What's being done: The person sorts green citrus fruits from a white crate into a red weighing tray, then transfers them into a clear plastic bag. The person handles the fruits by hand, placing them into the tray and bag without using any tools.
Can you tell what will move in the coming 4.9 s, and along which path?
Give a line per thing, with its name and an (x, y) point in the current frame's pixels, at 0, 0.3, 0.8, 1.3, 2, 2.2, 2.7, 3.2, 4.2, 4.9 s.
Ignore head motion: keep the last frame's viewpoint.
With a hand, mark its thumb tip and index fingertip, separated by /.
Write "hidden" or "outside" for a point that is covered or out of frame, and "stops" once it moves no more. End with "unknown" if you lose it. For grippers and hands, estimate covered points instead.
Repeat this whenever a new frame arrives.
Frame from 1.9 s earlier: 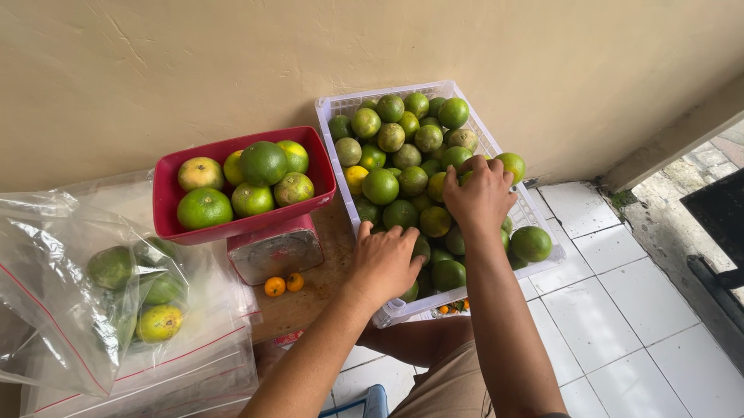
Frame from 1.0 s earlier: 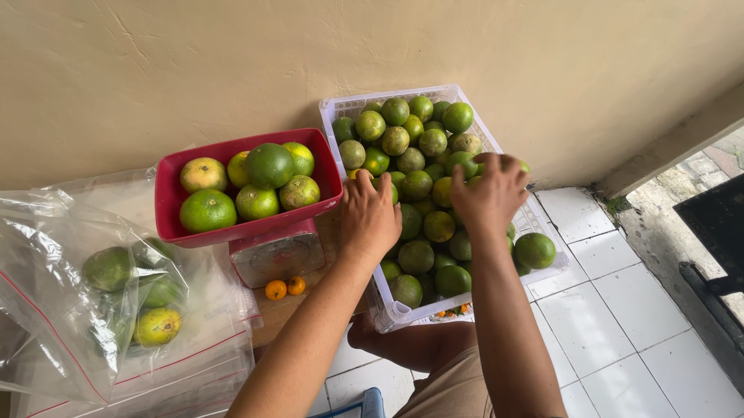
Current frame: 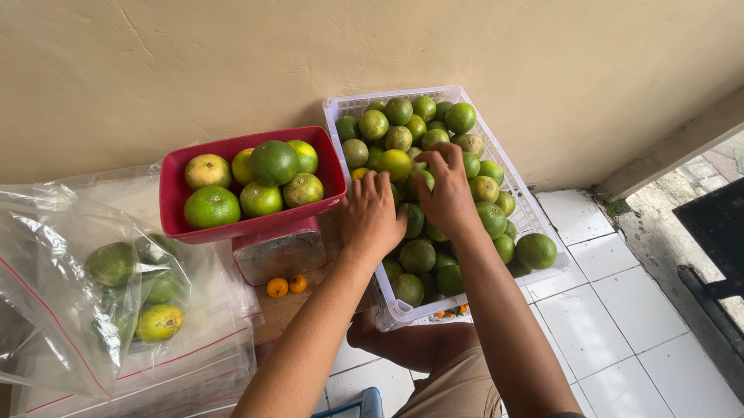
clear plastic zip bag: (87, 288) (87, 288) (87, 288) (87, 288) (87, 288) (87, 288) (87, 288) (87, 288) (18, 265) (48, 259)
large dark green citrus: (273, 163) (273, 163) (273, 163) (273, 163) (265, 164) (260, 164) (226, 171) (138, 188) outside (59, 286)
left hand: (401, 211)/(386, 179) (404, 213)/(394, 171) (405, 200)/(411, 184) (293, 277)/(296, 244) (230, 232)/(205, 198) (236, 231)/(209, 198) (220, 194)/(200, 166) (126, 209)/(100, 158) outside outside
right hand: (415, 174)/(418, 158) (410, 193)/(412, 165) (408, 200)/(412, 173) (405, 186)/(410, 153) (251, 191)/(264, 141) (243, 188)/(251, 138) (213, 200)/(213, 137) (170, 196)/(139, 152) outside (96, 295)/(63, 268)

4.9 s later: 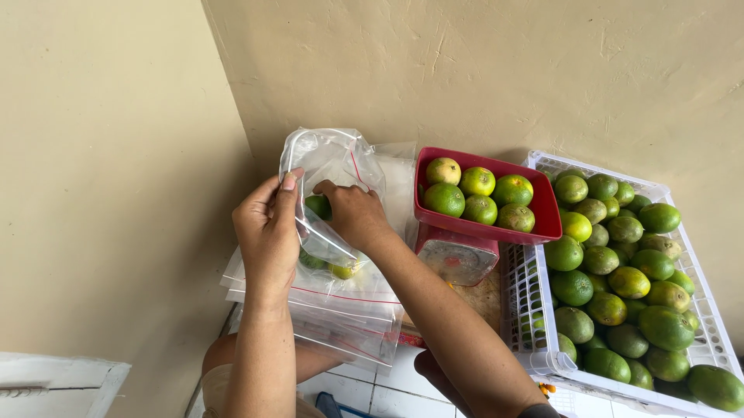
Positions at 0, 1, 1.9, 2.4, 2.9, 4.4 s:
clear plastic zip bag: (331, 186) (359, 196) (372, 198) (377, 204) (357, 213) (371, 203)
large dark green citrus: (317, 207) (353, 209) hidden hidden hidden hidden
large bright green citrus: (444, 200) hidden (446, 182) (441, 176) (376, 175) (362, 242)
left hand: (291, 180)/(302, 177) (340, 181)/(343, 166) (368, 193)/(365, 170) (363, 194)/(370, 175) (347, 188)/(350, 169) (350, 184)/(351, 159)
right hand: (331, 225)/(321, 195) (418, 179)/(421, 164) (435, 174)/(460, 166) (478, 156)/(448, 143) (355, 191)/(382, 142) (369, 218)/(374, 183)

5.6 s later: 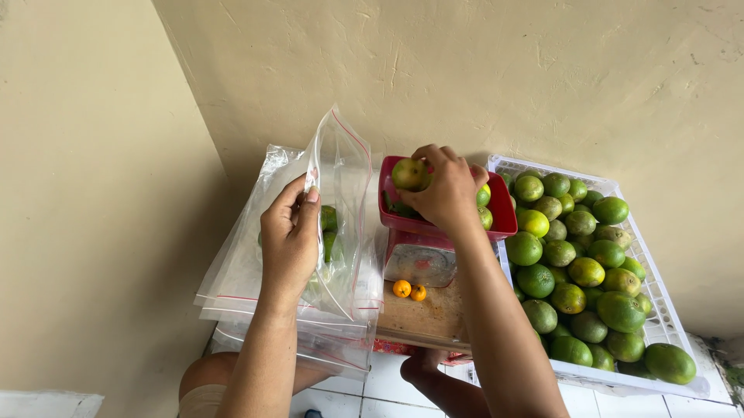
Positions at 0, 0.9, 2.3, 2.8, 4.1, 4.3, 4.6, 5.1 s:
clear plastic zip bag: (335, 215) (307, 204) (325, 211) (329, 213) (335, 213) (315, 212) (295, 203) (298, 205)
pale yellow citrus: (409, 175) (301, 209) hidden hidden hidden hidden hidden hidden
small green citrus: (439, 210) (439, 210) (439, 210) (434, 211) (407, 202) (352, 205) (292, 219) (300, 210)
left hand: (311, 195)/(318, 175) (267, 197)/(272, 171) (298, 202)/(310, 178) (317, 202)/(322, 176) (306, 208)/(310, 182) (282, 208)/(285, 181) (264, 203)/(266, 177) (265, 201)/(265, 173)
right hand: (400, 196)/(415, 159) (301, 240)/(300, 189) (360, 198)/(353, 189) (431, 202)/(446, 195) (426, 185)/(404, 181) (337, 225)/(359, 178) (291, 243)/(289, 201) (303, 213)/(300, 199)

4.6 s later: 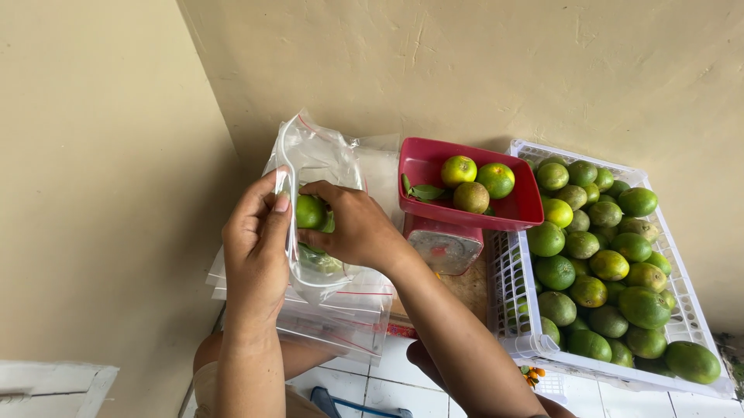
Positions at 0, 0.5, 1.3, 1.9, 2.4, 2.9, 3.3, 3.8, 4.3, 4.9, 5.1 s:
clear plastic zip bag: (316, 197) (320, 201) (345, 207) (353, 212) (357, 214) (352, 211) (342, 212) (315, 209) (334, 209) (347, 214) (348, 216)
mottled green-brown citrus: (471, 197) (471, 197) (471, 197) (482, 205) (495, 196) (494, 183) (404, 201) (305, 208) hidden hidden hidden
left hand: (283, 198)/(285, 168) (285, 196)/(284, 164) (320, 198)/(318, 168) (349, 207)/(347, 177) (347, 211)/(343, 178) (338, 209)/(334, 174) (316, 213)/(317, 181) (274, 207)/(273, 169) (297, 210)/(293, 171) (318, 217)/(317, 180) (322, 216)/(319, 179)
right hand: (308, 237)/(306, 192) (322, 206)/(317, 189) (368, 210)/(362, 198) (471, 203)/(487, 191) (468, 197)/(488, 178) (521, 165)/(486, 146) (372, 220)/(392, 172) (310, 227)/(307, 186) (329, 238)/(325, 205) (397, 200)/(399, 179) (438, 183)/(449, 162)

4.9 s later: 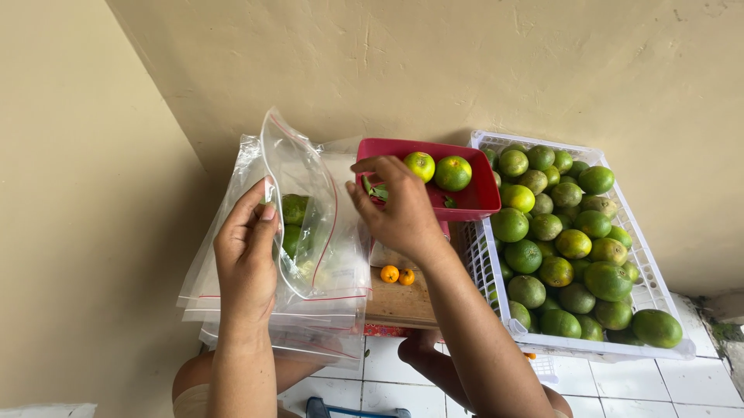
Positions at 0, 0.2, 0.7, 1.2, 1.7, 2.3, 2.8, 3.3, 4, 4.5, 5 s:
clear plastic zip bag: (302, 209) (306, 211) (308, 211) (304, 208) (303, 207) (275, 206) (268, 213) (279, 214) (297, 210) (304, 218) (304, 218)
yellow-green citrus: (418, 167) (416, 169) (412, 173) (421, 171) (401, 183) (281, 224) hidden hidden hidden hidden hidden
left hand: (273, 213)/(270, 178) (277, 213)/(272, 178) (275, 213)/(268, 180) (272, 213)/(265, 180) (272, 212)/(265, 178) (249, 211)/(242, 175) (227, 199)/(217, 164) (233, 194)/(227, 162) (296, 208)/(259, 178) (304, 214)/(292, 186) (391, 235)/(402, 212)
right hand: (352, 191)/(354, 171) (397, 173)/(405, 152) (408, 189)/(418, 160) (449, 168)/(422, 142) (399, 188)/(401, 167) (277, 257)/(279, 198) (310, 219)/(311, 191) (289, 307)/(294, 260) (321, 245)/(320, 239) (432, 172)/(454, 150) (438, 188)/(458, 155)

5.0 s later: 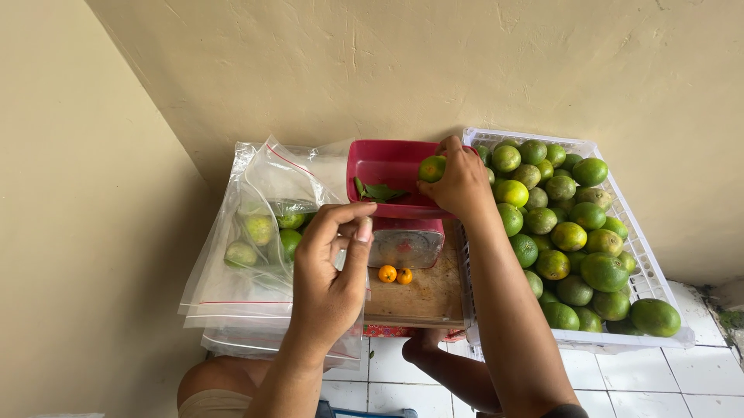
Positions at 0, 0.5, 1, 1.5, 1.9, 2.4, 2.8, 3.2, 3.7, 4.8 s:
clear plastic zip bag: (279, 221) (279, 221) (279, 221) (279, 221) (278, 229) (284, 229) (281, 224) (276, 217) (268, 210) (268, 216)
green citrus with yellow patch: (435, 170) (406, 197) (378, 203) (352, 215) (298, 219) (289, 219) (292, 214) (292, 214) hidden hidden
left hand: (370, 236)/(379, 213) (409, 226)/(389, 181) (350, 197)/(365, 167) (323, 197)/(306, 173) (286, 193)/(245, 163) (266, 187)/(265, 172) (240, 154)/(238, 155) (224, 138)/(238, 129) (192, 118)/(205, 108) (158, 145)/(154, 141)
right hand: (426, 186)/(444, 153) (410, 178)/(417, 174) (396, 195)/(385, 178) (356, 194)/(339, 184) (285, 242)/(290, 204) (297, 221)/(291, 190) (275, 274)/(295, 268) (310, 268)/(319, 267) (293, 195)/(304, 193) (359, 210)/(378, 215)

